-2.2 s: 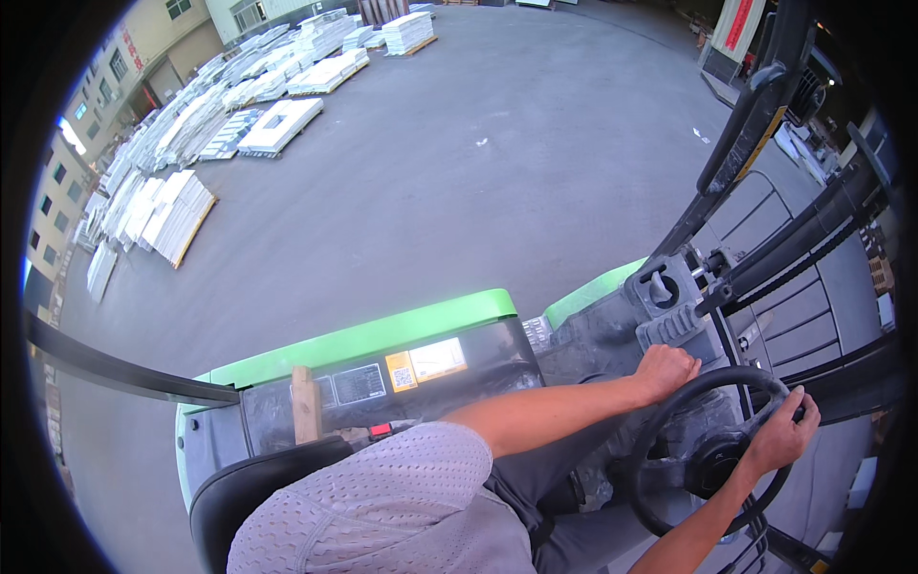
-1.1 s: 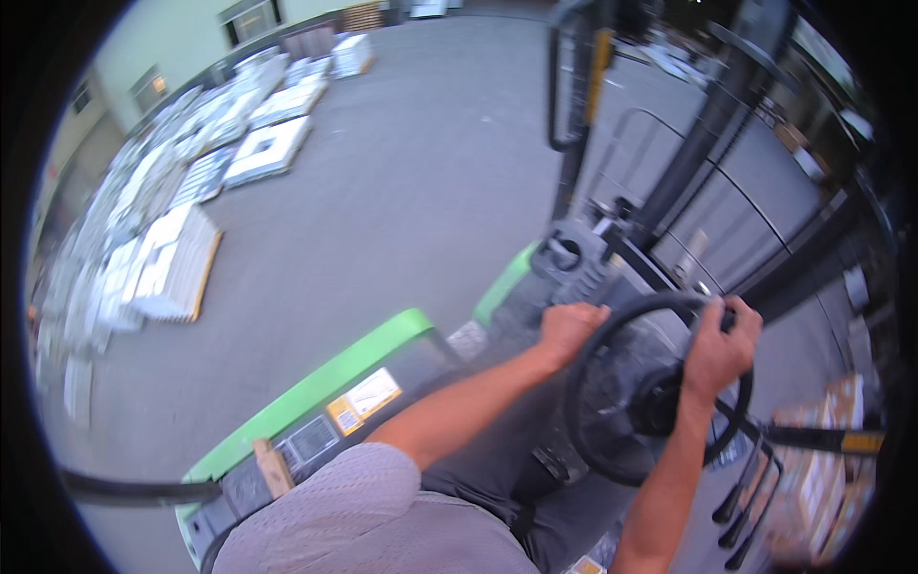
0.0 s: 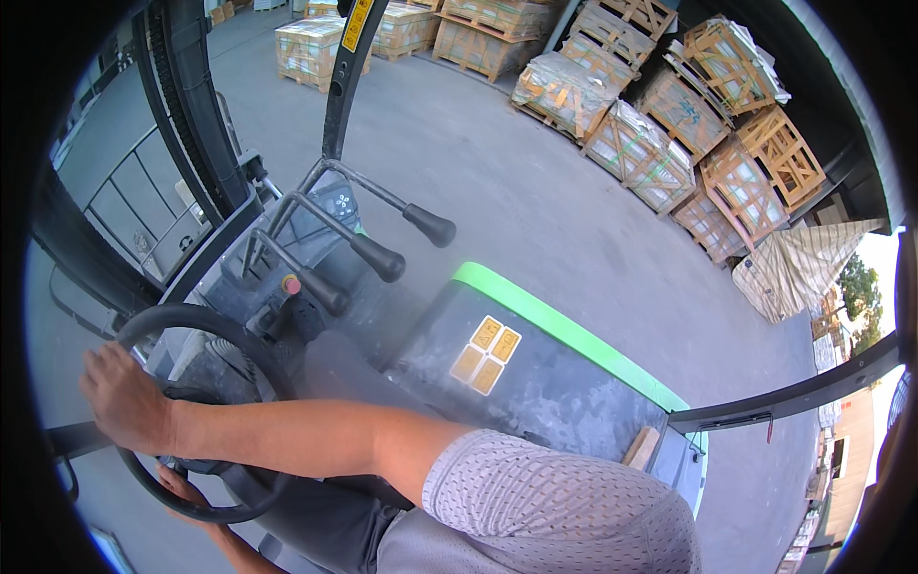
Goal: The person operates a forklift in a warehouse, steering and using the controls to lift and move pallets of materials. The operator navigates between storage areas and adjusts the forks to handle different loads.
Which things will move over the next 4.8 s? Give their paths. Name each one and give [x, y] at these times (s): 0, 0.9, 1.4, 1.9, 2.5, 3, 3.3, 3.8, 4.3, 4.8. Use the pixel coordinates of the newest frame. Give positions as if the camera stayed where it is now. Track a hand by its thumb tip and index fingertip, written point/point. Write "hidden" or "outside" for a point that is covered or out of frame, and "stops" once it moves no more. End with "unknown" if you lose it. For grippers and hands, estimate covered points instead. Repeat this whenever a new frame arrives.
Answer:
black steering wheel: [198, 413] [263, 478] [326, 521] [477, 396] [517, 346] [543, 363] [540, 370] [563, 418] [534, 366] [670, 417]
left hand: [158, 464]/[173, 469] [200, 515]/[206, 510] [225, 531]/[235, 529] [367, 467]/[374, 471] [417, 414]/[428, 426] [441, 438]/[451, 447] [448, 456]/[461, 464] [432, 466]/[439, 471] [423, 454]/[405, 450] [522, 432]/[500, 430]
right hand: [100, 406]/[93, 381] [146, 480]/[135, 456] [217, 481]/[215, 464] [568, 373]/[572, 367] [599, 338]/[597, 323] [622, 320]/[618, 307] [596, 266]/[593, 252] [524, 376]/[517, 353] [546, 511]/[543, 501] [673, 450]/[678, 444]

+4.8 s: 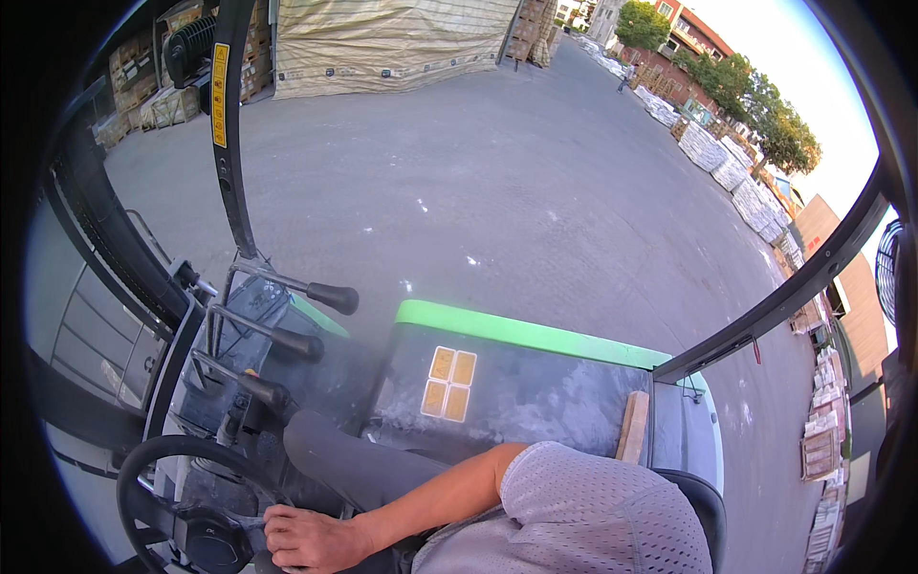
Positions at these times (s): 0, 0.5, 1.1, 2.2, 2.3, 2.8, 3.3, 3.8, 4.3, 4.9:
black steering wheel: [209, 528] outside outside outside outside hidden hidden hidden hidden hidden
left hand: [178, 519]/[182, 517] [214, 564]/[215, 558] outside outside unknown
right hand: [289, 567]/[290, 561] outside outside outside outside unknown

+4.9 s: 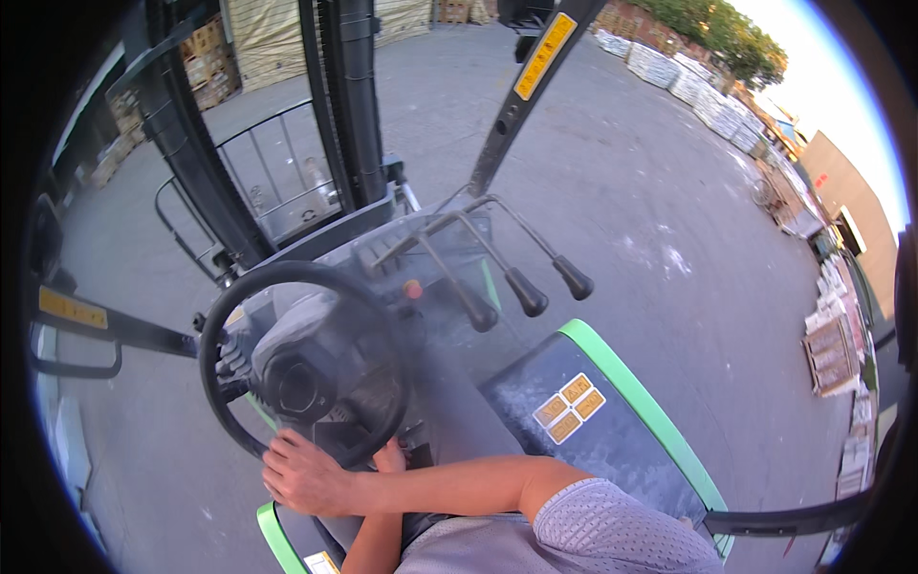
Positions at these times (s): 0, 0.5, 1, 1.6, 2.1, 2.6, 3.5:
black steering wheel: [304, 370] [318, 399] [298, 399] [302, 377] [303, 382] [315, 386] [327, 389]
left hand: [391, 433]/[398, 434] [417, 441]/[419, 439] [418, 446]/[419, 445] [395, 445]/[394, 437] [402, 446]/[405, 441] [406, 447]/[413, 444] [421, 437]/[426, 441]
right hand: [273, 476]/[278, 470] [382, 441]/[388, 433] [201, 350]/[212, 349] [224, 297]/[235, 296] [180, 359]/[188, 356] [367, 470]/[374, 464] [396, 446]/[403, 441]

